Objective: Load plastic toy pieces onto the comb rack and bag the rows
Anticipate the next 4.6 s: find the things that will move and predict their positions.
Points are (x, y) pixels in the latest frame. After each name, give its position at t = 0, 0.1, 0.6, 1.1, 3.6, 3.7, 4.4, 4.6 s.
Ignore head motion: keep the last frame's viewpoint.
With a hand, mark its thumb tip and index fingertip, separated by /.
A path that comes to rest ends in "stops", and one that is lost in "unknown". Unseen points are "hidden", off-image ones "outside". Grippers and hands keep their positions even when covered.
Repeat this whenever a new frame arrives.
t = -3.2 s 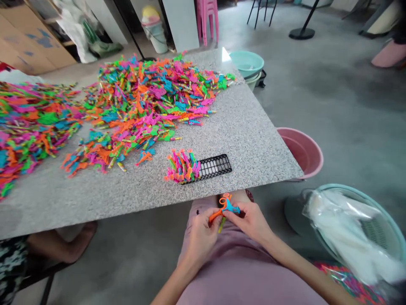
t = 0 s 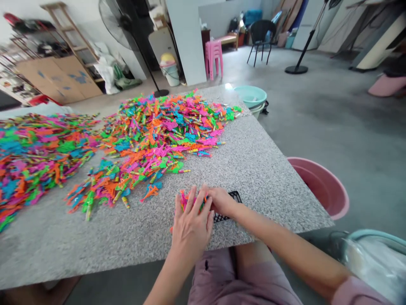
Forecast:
blue and pink toy piece: hidden hidden (213, 173) (230, 173) (207, 217) (207, 217) (209, 213) (211, 213)
left hand: (211, 211)/(215, 196) (209, 211)/(213, 199) (215, 213)/(213, 199) (211, 216)/(212, 196) (209, 223)/(211, 206) (208, 226)/(211, 203) (202, 220)/(210, 203) (203, 218)/(211, 201)
right hand: (207, 201)/(201, 196) (207, 188)/(202, 181) (217, 175)/(220, 177) (235, 175)/(235, 176) unknown

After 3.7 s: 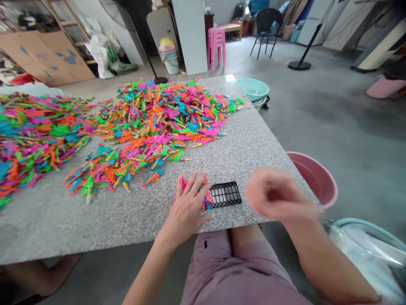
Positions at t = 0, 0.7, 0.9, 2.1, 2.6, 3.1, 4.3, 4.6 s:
black comb rack: hidden hidden hidden hidden hidden (50, 248) (153, 217) (200, 207)
blue and pink toy piece: (209, 200) (209, 198) (211, 198) (254, 216) (252, 263) (241, 255) (214, 195) hidden
left hand: (209, 209)/(213, 188) (203, 204)/(211, 188) (204, 201)/(212, 187) (257, 224)/(247, 207) (255, 269)/(257, 264) (247, 259)/(246, 258) (165, 230)/(162, 217) unknown

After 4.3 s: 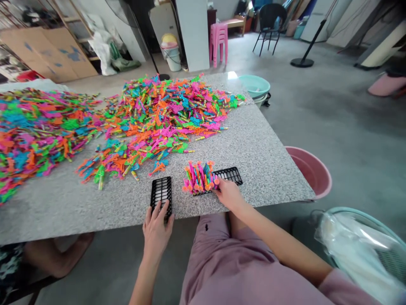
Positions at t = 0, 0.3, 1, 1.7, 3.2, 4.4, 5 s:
black comb rack: (161, 197) (203, 188) (313, 163) hidden hidden hidden hidden
pink and orange toy piece: hidden hidden hidden (232, 142) hidden (229, 178) (220, 181)
right hand: (215, 188)/(214, 184) (222, 191)/(223, 177) (307, 155)/(311, 152) (228, 152)/(227, 152) (210, 172)/(206, 173) (224, 186)/(225, 183) (219, 193)/(214, 184)

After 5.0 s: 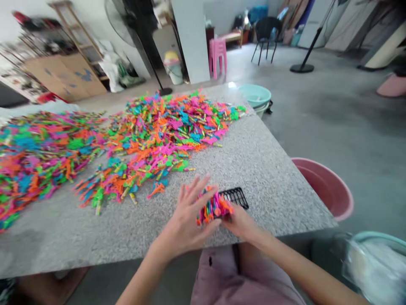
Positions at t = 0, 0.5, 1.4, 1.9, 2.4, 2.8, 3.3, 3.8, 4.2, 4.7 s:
bunch of colorful toy pieces: (179, 146) (173, 147) (207, 163) stops
green and pink toy piece: hidden hidden hidden (249, 190) (222, 206) hidden hidden hidden hidden hidden
blue and orange toy piece: hidden hidden hidden hidden hidden hidden (206, 184) (211, 183) (228, 184) (228, 204)
left hand: (203, 205)/(205, 181) (151, 169)/(143, 163) (202, 162)/(201, 164) (231, 228)/(229, 224) (222, 230)/(228, 221) (221, 228)/(228, 210) (215, 227)/(220, 201) (217, 224)/(223, 205) (221, 216)/(219, 196) (220, 212)/(224, 202)
right hand: (223, 220)/(217, 210) (199, 136)/(205, 128) (231, 169)/(229, 173) (242, 204)/(243, 203) (220, 205)/(215, 202) (214, 208)/(210, 207) (215, 189)/(214, 186) (217, 192)/(217, 193) (235, 202)/(233, 203) (223, 216)/(223, 215)

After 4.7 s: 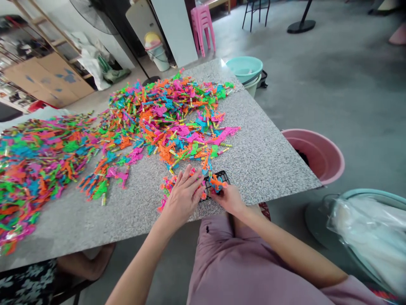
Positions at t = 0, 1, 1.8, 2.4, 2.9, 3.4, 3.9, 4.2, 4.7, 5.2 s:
blue and orange toy piece: (216, 182) (207, 187) (213, 174) (206, 179) (206, 180) (205, 181) hidden hidden hidden hidden
green and orange toy piece: (214, 152) (214, 152) (214, 152) (214, 152) (214, 152) (214, 152) (219, 152) (221, 174) (212, 193) hidden
orange toy piece: hidden hidden hidden hidden hidden hidden hidden (203, 158) (203, 158) (223, 157)
left hand: (202, 188)/(208, 180) (203, 190)/(208, 184) (203, 191)/(204, 190) (203, 192)/(206, 187) (202, 192)/(207, 190) (203, 190)/(206, 188) (202, 191)/(204, 191) (204, 190)/(206, 190) (202, 191)/(210, 182) (201, 192)/(210, 185)
right hand: (211, 193)/(212, 192) (210, 197)/(208, 196) (214, 178)/(211, 173) (203, 181)/(199, 177) (202, 181)/(199, 179) (201, 180)/(197, 179) (230, 157)/(226, 159) (220, 189)/(219, 189) (213, 197)/(211, 195) (234, 152)/(227, 152)

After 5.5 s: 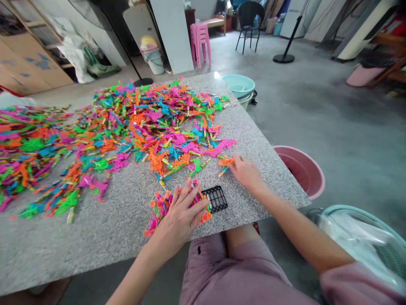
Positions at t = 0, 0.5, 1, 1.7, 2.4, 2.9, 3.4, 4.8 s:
orange toy piece: (226, 163) (219, 178) (206, 193) hidden hidden hidden hidden hidden
green and blue toy piece: hidden (229, 160) (229, 160) (238, 173) (211, 203) hidden hidden hidden
pink toy piece: (213, 152) (213, 152) (213, 152) (213, 152) (213, 152) (221, 155) (213, 183) hidden
green toy piece: (197, 164) (197, 164) (197, 164) (197, 164) (197, 164) (197, 164) (197, 164) (218, 200)
left hand: (200, 209)/(210, 202) (198, 208)/(210, 202) (199, 208)/(211, 201) (201, 209)/(210, 203) (197, 210)/(214, 199) (210, 223)/(212, 202) (206, 215)/(212, 202) (213, 216)/(216, 203)
right hand: (230, 163)/(230, 156) (209, 191)/(210, 186) (200, 195)/(198, 191) (229, 192)/(229, 189) (211, 214)/(209, 210) (221, 164)/(225, 163) (212, 191)/(208, 186) (215, 209)/(212, 208)

